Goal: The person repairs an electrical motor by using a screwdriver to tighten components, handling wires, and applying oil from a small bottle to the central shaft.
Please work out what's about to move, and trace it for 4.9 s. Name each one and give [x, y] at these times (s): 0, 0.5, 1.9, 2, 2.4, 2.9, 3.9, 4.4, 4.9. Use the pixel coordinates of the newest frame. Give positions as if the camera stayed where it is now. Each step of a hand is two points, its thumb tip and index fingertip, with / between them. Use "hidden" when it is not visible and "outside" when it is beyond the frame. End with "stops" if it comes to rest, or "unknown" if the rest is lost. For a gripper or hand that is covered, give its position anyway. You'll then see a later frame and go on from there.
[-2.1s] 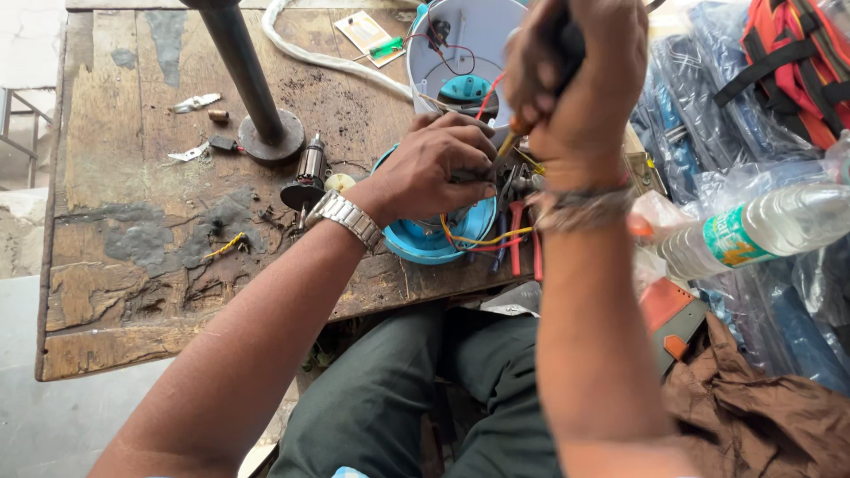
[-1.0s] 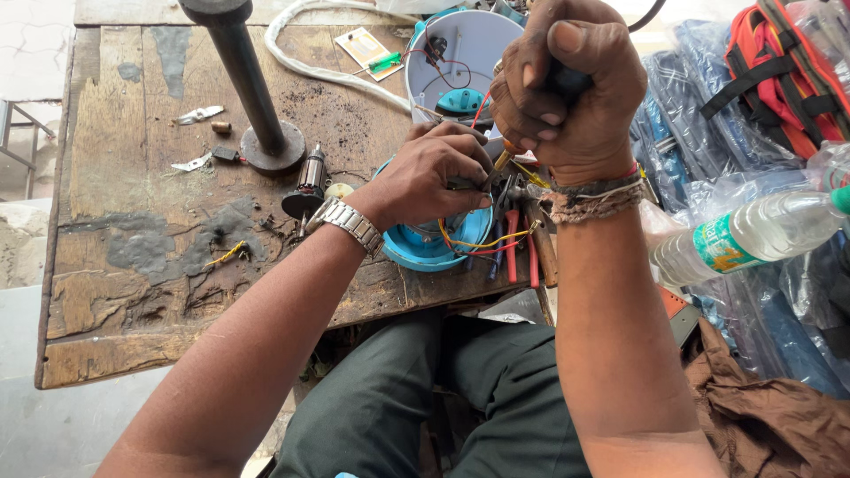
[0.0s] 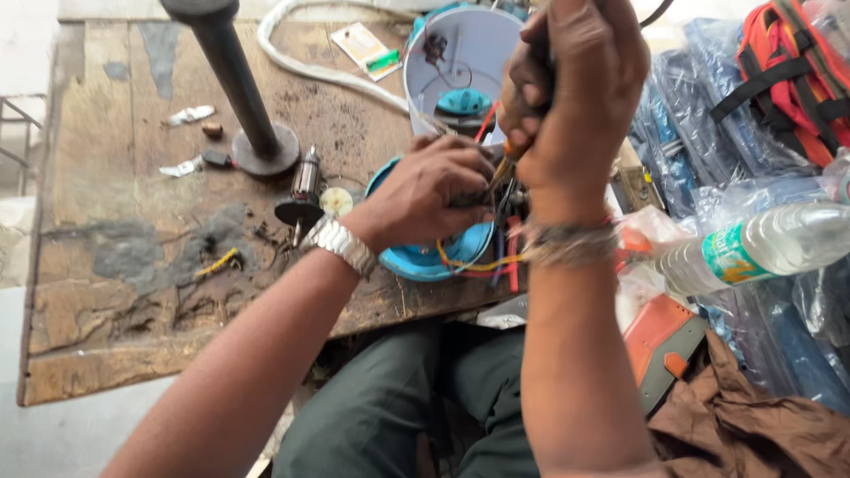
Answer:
black and orange screwdriver: [514, 149] [520, 148] [506, 148] [512, 147] [515, 160] [511, 144] [530, 143] [527, 154] [528, 150]
right hand: [561, 18]/[525, 64] outside/[548, 56] outside/[539, 54] outside/[543, 50] [572, 52]/[525, 90] [569, 6]/[523, 39] [617, 3]/[577, 56] [597, 42]/[547, 83] [651, 7]/[596, 55]

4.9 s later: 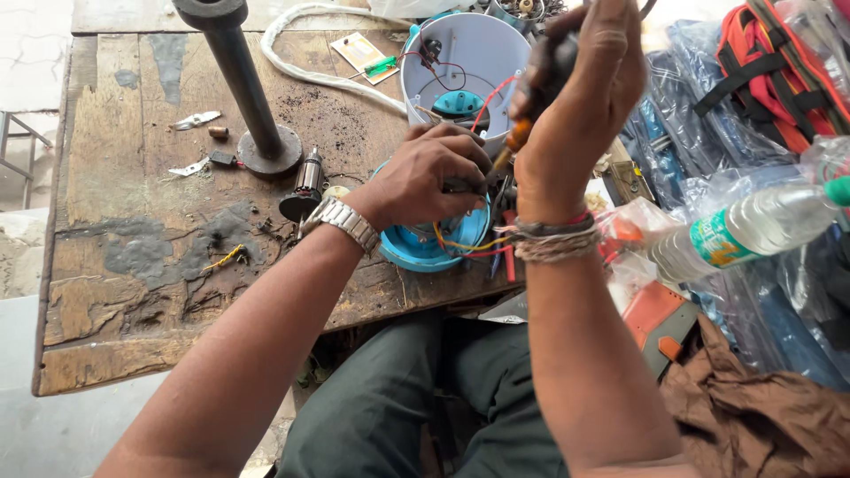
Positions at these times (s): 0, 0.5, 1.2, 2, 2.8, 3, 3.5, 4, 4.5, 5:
black and orange screwdriver: [519, 133] [499, 131] [500, 136] [497, 138] [489, 138] [500, 128] [500, 138] [512, 123] [503, 119] [509, 138]
left hand: [477, 212]/[479, 195] [473, 209]/[470, 194] [475, 211]/[476, 193] [474, 211]/[474, 193] [460, 189]/[478, 186] [460, 191]/[473, 186] [460, 186]/[474, 186] stops
right hand: outside/[579, 43] [552, 4]/[529, 61] [560, 11]/[526, 71] [559, 42]/[519, 79] [537, 16]/[505, 68] [563, 1]/[522, 48] [547, 29]/[501, 60] outside/[549, 27] [535, 1]/[518, 50] [579, 1]/[539, 63]

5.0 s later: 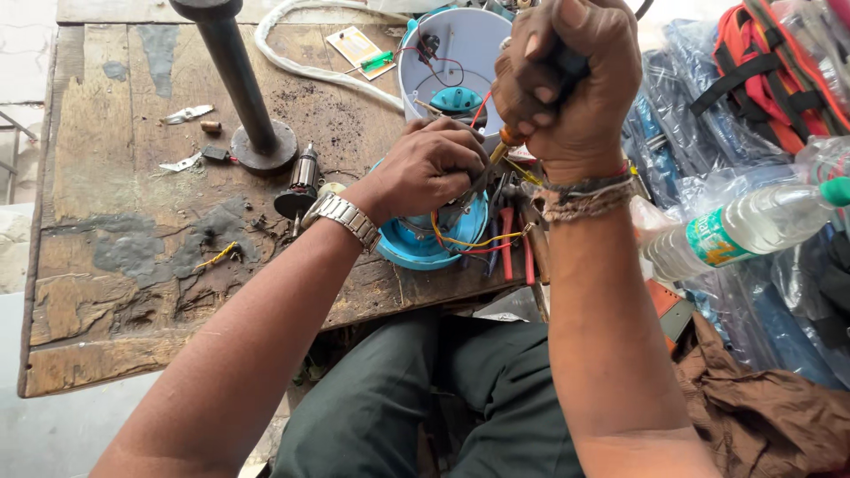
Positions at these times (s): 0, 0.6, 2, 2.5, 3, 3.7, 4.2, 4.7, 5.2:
black and orange screwdriver: [511, 135] [497, 125] [502, 134] [500, 136] [522, 138] [507, 139] [521, 136] [503, 134] [516, 137]
right hand: outside/[543, 59] outside/[535, 45] [574, 14]/[538, 68] [561, 16]/[529, 73] outside/[571, 55] [574, 18]/[530, 72] [595, 28]/[567, 60] [589, 45]/[551, 85] [611, 25]/[569, 96]

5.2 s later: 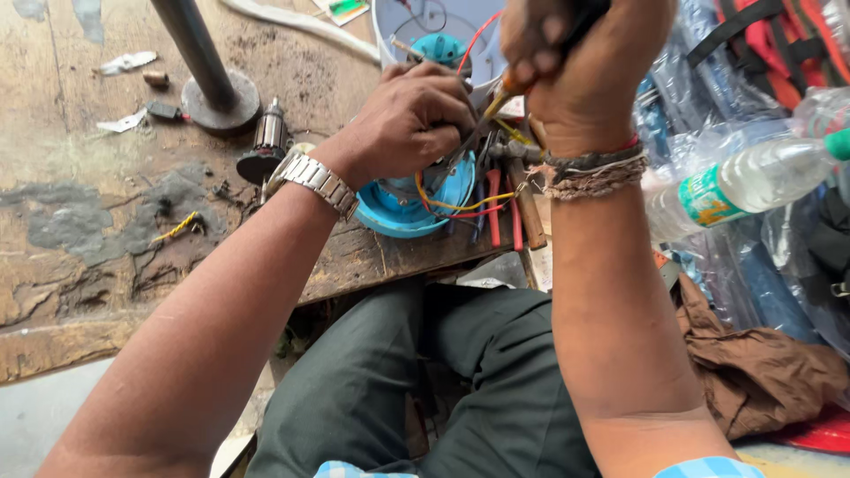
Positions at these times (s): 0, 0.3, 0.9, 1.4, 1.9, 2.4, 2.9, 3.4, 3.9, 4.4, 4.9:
black and orange screwdriver: [514, 82] [507, 84] [501, 88] [499, 80] [503, 80] [509, 74] [491, 76] [494, 76] [497, 77] [520, 74] [497, 70]
right hand: outside/[576, 31] outside/[571, 32] outside/[556, 32] outside/[557, 29] outside/[542, 32] outside outside outside/[566, 21] outside/[571, 20] outside outside

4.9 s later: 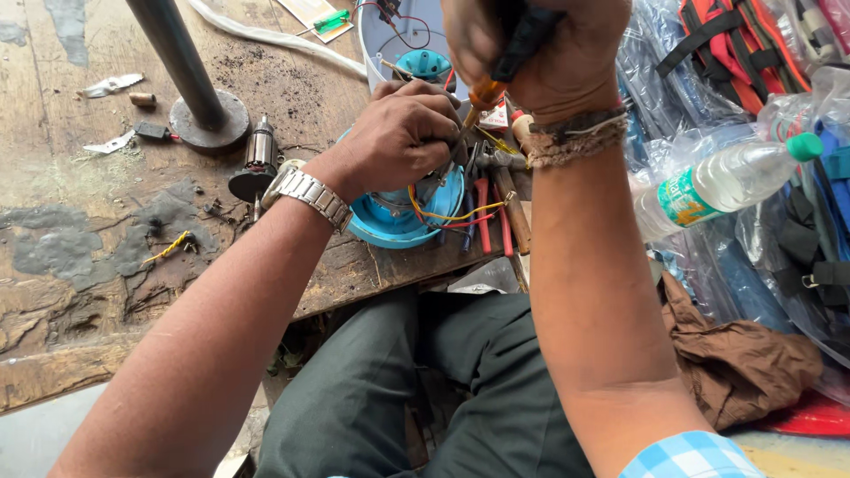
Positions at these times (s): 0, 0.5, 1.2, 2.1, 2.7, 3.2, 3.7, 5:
black and orange screwdriver: [486, 92] [510, 94] [481, 103] [482, 111] [487, 104] [499, 91] stops
right hand: outside/[514, 19] outside outside/[506, 38] outside/[514, 42] outside/[517, 28] outside/[542, 26] outside/[517, 21] outside/[539, 16]

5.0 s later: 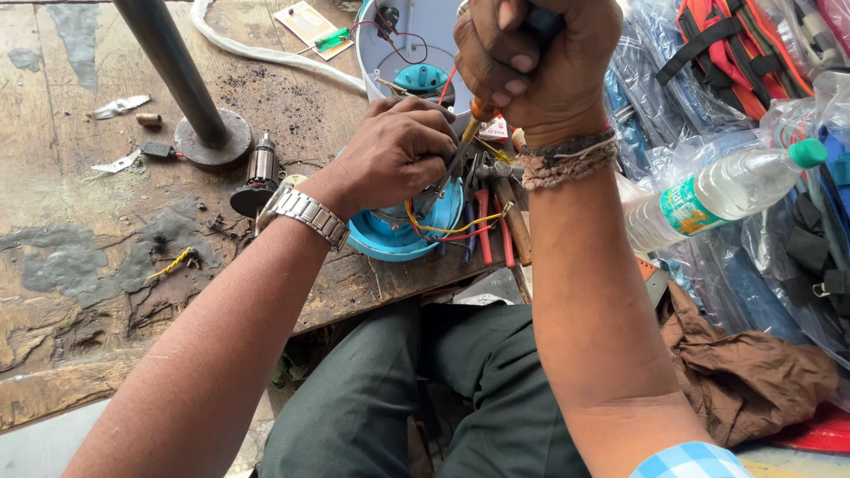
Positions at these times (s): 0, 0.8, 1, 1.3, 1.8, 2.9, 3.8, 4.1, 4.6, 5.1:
right hand: outside/[522, 32] outside/[546, 13] outside outside/[505, 55] outside outside/[490, 47] outside/[503, 60] outside/[515, 44] outside/[503, 36] outside/[506, 63]

